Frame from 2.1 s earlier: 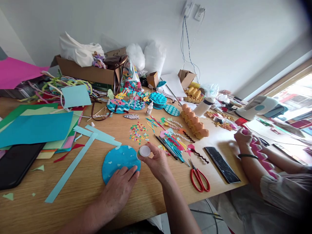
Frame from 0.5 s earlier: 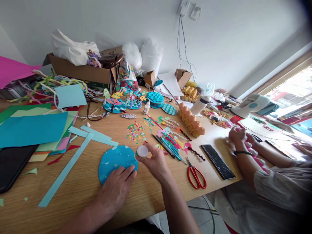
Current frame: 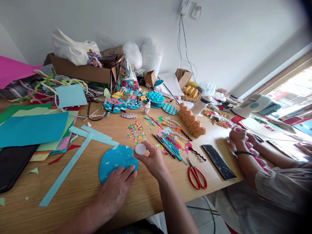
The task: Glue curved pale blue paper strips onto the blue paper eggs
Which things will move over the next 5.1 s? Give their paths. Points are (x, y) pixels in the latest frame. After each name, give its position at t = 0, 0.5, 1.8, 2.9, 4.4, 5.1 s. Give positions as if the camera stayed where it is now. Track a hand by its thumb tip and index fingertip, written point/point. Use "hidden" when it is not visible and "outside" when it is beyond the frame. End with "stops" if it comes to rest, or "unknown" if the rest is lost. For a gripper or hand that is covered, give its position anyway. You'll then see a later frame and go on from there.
white glue bottle with yellow label: (140, 150) (142, 151) (142, 151) (131, 150) (159, 124) (159, 124)
long pale blue paper strip: (67, 169) (67, 169) (67, 169) (67, 169) (75, 158) (72, 160)
left hand: (124, 180)/(137, 174) (124, 181)/(137, 173) (124, 181)/(137, 173) (128, 158)/(130, 147) (68, 174)/(70, 167) (59, 171)/(70, 162)
right hand: (134, 154)/(137, 152) (135, 154)/(138, 153) (136, 155)/(138, 152) (137, 150)/(139, 149) (162, 137)/(162, 139) (89, 152)/(86, 153)

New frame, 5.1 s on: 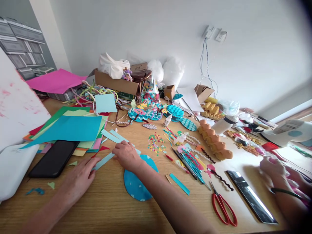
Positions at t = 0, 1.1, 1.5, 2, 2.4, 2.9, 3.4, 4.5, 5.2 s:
long pale blue paper strip: (104, 161) (134, 158) (142, 164) (145, 164) (146, 165) (142, 167) (141, 167) (142, 169) (142, 170)
left hand: (93, 169)/(100, 161) (120, 163)/(120, 163) (124, 164)/(123, 159) (127, 167)/(125, 164) (127, 172)/(125, 168) (113, 181)/(117, 176) (114, 182)/(126, 176) (117, 180)/(127, 178) (117, 179)/(128, 178)
right hand: (117, 156)/(113, 155) (152, 164)/(150, 159) (158, 168)/(155, 161) (160, 167)/(155, 164) (159, 164)/(156, 165) (156, 163)/(153, 165) (156, 162)/(152, 165) (157, 164)/(153, 166) (158, 166)/(153, 168)

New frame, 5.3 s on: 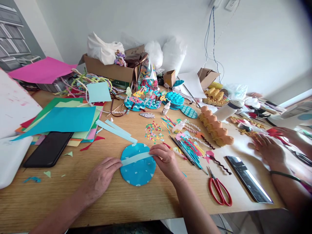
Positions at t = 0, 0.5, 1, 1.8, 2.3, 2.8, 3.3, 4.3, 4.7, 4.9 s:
long pale blue paper strip: (136, 158) (135, 158) (135, 157) (146, 155) (146, 157) (145, 155) (143, 154) (142, 156) stops
left hand: (111, 167)/(124, 165) (112, 168)/(123, 165) (124, 164)/(129, 155) (138, 155)/(144, 152) (139, 155)/(143, 154) (137, 155)/(140, 152) (136, 155)/(138, 150) (136, 157)/(138, 154) stops
right hand: (153, 153)/(148, 155) (152, 153)/(147, 156) (152, 155)/(145, 156) (163, 158)/(160, 160) (159, 160)/(155, 163) (157, 161)/(154, 159) (157, 159)/(152, 158) (157, 164)/(151, 158) stops

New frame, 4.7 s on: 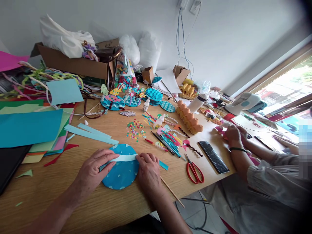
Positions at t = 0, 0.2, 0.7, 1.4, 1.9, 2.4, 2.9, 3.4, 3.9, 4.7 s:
wooden skewer: (171, 190) (171, 190) (171, 190) (171, 190) (171, 190) (171, 190) (164, 179) (147, 183) (141, 185) (139, 184)
left hand: (115, 161)/(119, 157) (116, 162)/(119, 157) (116, 163)/(120, 158) (117, 162)/(122, 155) (119, 161)/(122, 161) (120, 159)/(128, 158) (118, 158)/(124, 159) (116, 158)/(125, 159) (117, 158)/(125, 160) (120, 159)/(124, 162)
right hand: (140, 164)/(134, 159) (138, 164)/(133, 160) (140, 162)/(134, 158) (126, 164)/(129, 160) (135, 158)/(132, 157) (153, 165)/(151, 165) (171, 185)/(170, 190) (155, 196)/(149, 192) (148, 197)/(140, 189) (146, 196)/(138, 187)

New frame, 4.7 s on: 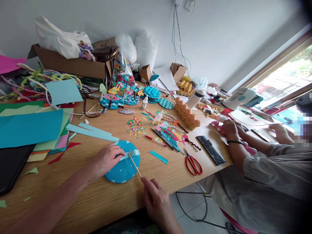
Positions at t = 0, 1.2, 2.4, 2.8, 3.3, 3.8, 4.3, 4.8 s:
wooden skewer: (140, 175) (140, 175) (138, 179) (133, 183) (134, 180) (135, 180) (136, 180) (132, 183)
left hand: (121, 155)/(126, 158) (122, 156)/(125, 159) (113, 156)/(114, 157) (116, 155)/(119, 155) (114, 156)/(115, 157) (117, 157)/(118, 161) stops
right hand: (148, 188)/(140, 180) (147, 187)/(139, 180) (147, 193)/(141, 190) (144, 193)/(137, 192) (143, 190)/(137, 187) (144, 190)/(139, 187) (145, 191)/(139, 190) (143, 194)/(136, 194)

